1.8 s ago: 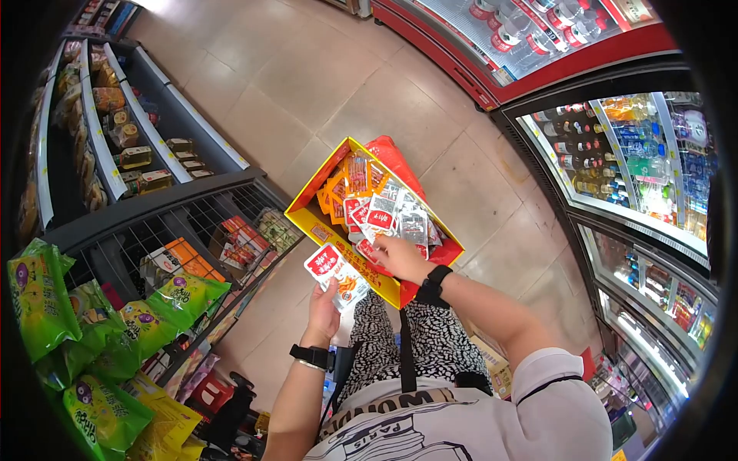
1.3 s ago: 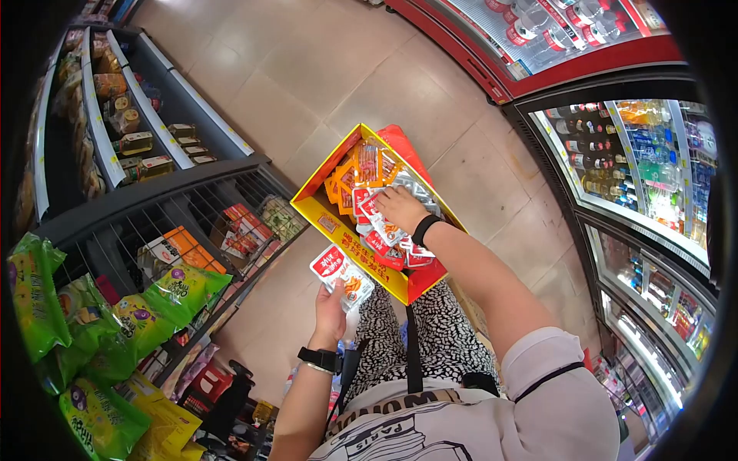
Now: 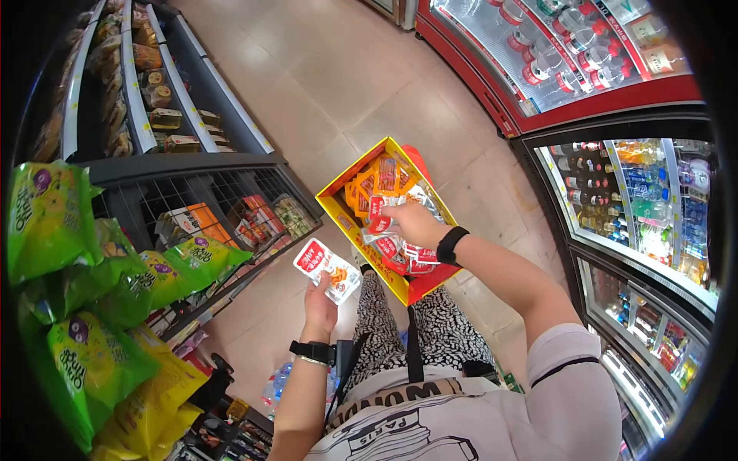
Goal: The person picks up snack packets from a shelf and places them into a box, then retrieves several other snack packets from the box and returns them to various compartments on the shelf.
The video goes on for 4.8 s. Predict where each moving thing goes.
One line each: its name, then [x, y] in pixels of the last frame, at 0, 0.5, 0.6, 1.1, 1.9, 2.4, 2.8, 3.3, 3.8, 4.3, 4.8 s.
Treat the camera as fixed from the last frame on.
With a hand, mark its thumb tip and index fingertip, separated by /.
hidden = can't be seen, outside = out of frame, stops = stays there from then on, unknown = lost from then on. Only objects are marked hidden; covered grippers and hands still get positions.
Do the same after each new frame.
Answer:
stack of red and silver snack packets: [327, 271] [344, 305] [333, 314] [250, 384] [218, 430] [165, 430] [147, 432] [134, 451] hidden hidden hidden
left hand: [325, 272]/[327, 265] [341, 305]/[343, 295] [330, 319]/[332, 306] [246, 394]/[240, 375] [217, 434]/[217, 422] [167, 434]/[162, 420] [151, 432]/[143, 418] [152, 451]/[133, 441] unknown
right hand: [394, 232]/[391, 221] [361, 296]/[356, 270] [351, 302]/[347, 275] [274, 375]/[272, 367] [202, 430]/[201, 423] [152, 429]/[147, 420] [139, 435]/[127, 423] outside/[106, 447] unknown

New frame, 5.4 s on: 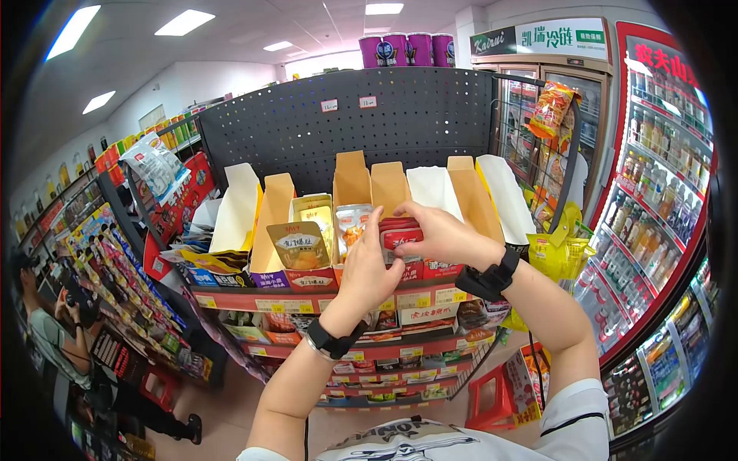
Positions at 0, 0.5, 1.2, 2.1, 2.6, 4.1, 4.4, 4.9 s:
stack of red and silver snack packets: [401, 241] [400, 256] [404, 260] hidden hidden hidden hidden hidden
left hand: [394, 258]/[376, 208] [398, 270]/[383, 219] [398, 276]/[396, 232] [512, 431]/[519, 416] [527, 409]/[530, 397] [545, 395]/[541, 392] [538, 398]/[536, 395] [544, 386]/[540, 386]
right hand: [402, 253]/[402, 219] [404, 267]/[408, 230] [464, 333]/[475, 292] [589, 459]/[603, 445] [597, 440]/[606, 429] [544, 398]/[541, 396] [540, 399]/[540, 399] [548, 379]/[545, 380]

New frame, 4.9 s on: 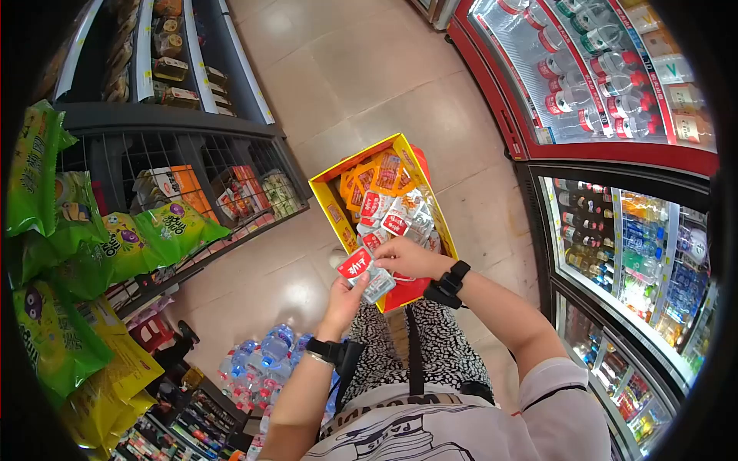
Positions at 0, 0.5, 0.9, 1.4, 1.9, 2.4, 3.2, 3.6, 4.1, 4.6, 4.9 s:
stack of red and silver snack packets: [366, 274] [336, 287] [361, 291] [341, 299] [338, 299] [337, 300] [291, 338] [279, 433] [217, 456] outside outside
left hand: [370, 278]/[368, 266] [335, 284]/[336, 277] [358, 285]/[356, 272] [345, 295]/[322, 268] [339, 297]/[320, 276] [339, 299]/[329, 285] [284, 333]/[277, 316] [259, 418]/[243, 390] [196, 445]/[189, 428] outside outside/[174, 460]
right hand: [377, 266]/[373, 262] [381, 245]/[374, 239] [373, 252]/[377, 255] [390, 222]/[385, 218] [390, 226]/[390, 225] [393, 245]/[391, 242] [370, 311]/[352, 278] [279, 457]/[247, 429] outside/[179, 447] outside outside

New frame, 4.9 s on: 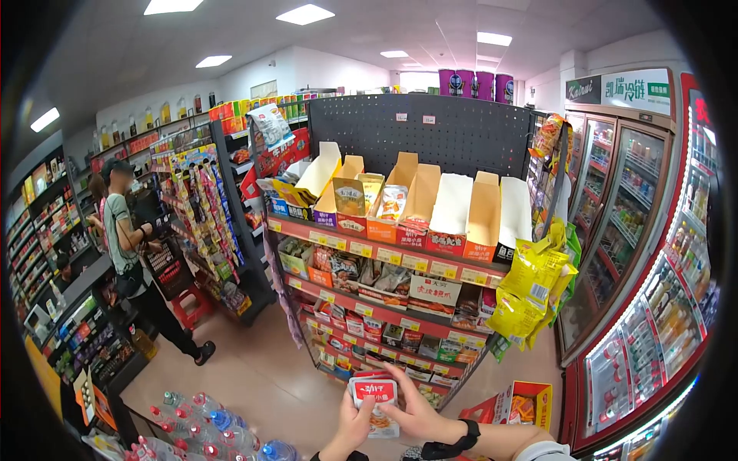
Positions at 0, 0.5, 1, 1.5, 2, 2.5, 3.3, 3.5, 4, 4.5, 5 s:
stack of red and silver snack packets: [413, 224] [413, 224] [413, 224] [413, 224] [420, 214] [423, 187] [426, 190] [427, 194] [420, 201] stops
stack of red and silver snack packets: [376, 403] [421, 328] [457, 253] [476, 244] [447, 226] [429, 188] [417, 212] [416, 215] stops
left hand: [370, 395]/[366, 381] [424, 333]/[411, 307] [454, 258]/[451, 214] [397, 243]/[417, 199] [410, 213]/[418, 210] [413, 193]/[420, 191] [417, 192]/[418, 189] [418, 197]/[420, 195] [414, 203]/[408, 207] [402, 184]/[407, 177] [390, 335]/[405, 331]
right hand: [380, 405]/[387, 366] [419, 332]/[421, 302] [447, 261]/[457, 231] [469, 249]/[493, 226] [443, 233]/[458, 208] [426, 192]/[437, 173] [416, 216]/[422, 195] [413, 221]/[420, 198] [416, 225]/[428, 195] [427, 240]/[445, 214] [483, 412]/[508, 402]

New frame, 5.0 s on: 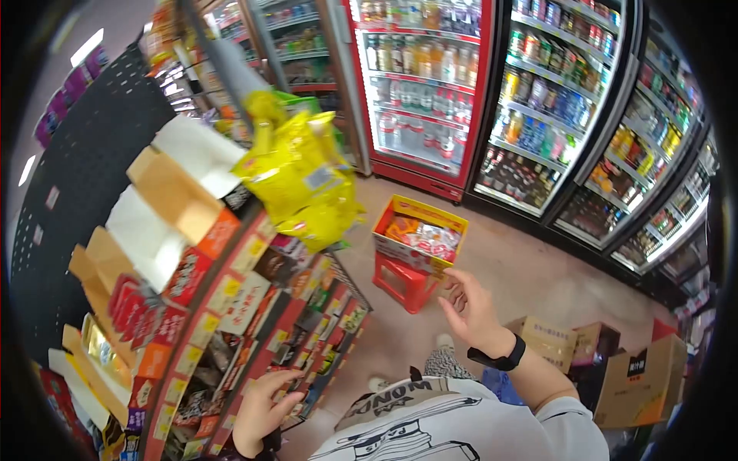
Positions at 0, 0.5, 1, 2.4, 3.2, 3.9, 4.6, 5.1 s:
stack of red and silver snack packets: hidden hidden hidden hidden [416, 230] [426, 263] [436, 273] [437, 275]
left hand: [309, 400]/[303, 377] [444, 306]/[428, 292] [446, 268]/[433, 260] [439, 243]/[433, 244] [429, 239]/[423, 241] [419, 258]/[419, 263] [429, 267]/[427, 273] [430, 269]/[428, 275]
right hand: [444, 301]/[448, 271] [550, 261]/[555, 241] [535, 235]/[539, 219] [421, 237]/[415, 236] [418, 228]/[411, 227] [419, 234]/[411, 231] [418, 246]/[407, 234] [418, 246]/[410, 238]

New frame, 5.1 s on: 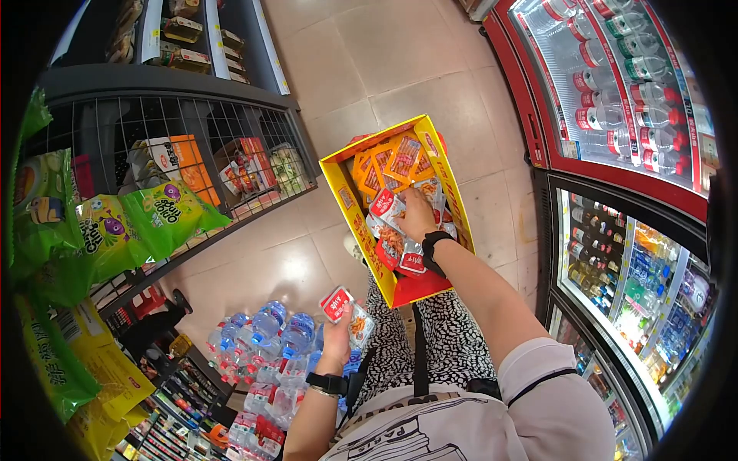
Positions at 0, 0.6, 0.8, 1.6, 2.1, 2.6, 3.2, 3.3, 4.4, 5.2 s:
stack of red and silver snack packets: [348, 317] [351, 318] [346, 316] [322, 404] [242, 452] outside [193, 450] [181, 443] hidden hidden
left hand: [348, 305]/[348, 295] [350, 307]/[352, 298] [346, 303]/[351, 296] [330, 425]/[321, 376] [246, 451]/[241, 436] outside/[219, 457] [196, 449]/[186, 431] [186, 443]/[177, 422] unknown
right hand: [397, 219]/[402, 196] [397, 223]/[406, 199] [403, 227]/[407, 206] [338, 414]/[349, 377] outside/[248, 460] outside [184, 458]/[172, 442] [172, 453]/[160, 435] unknown

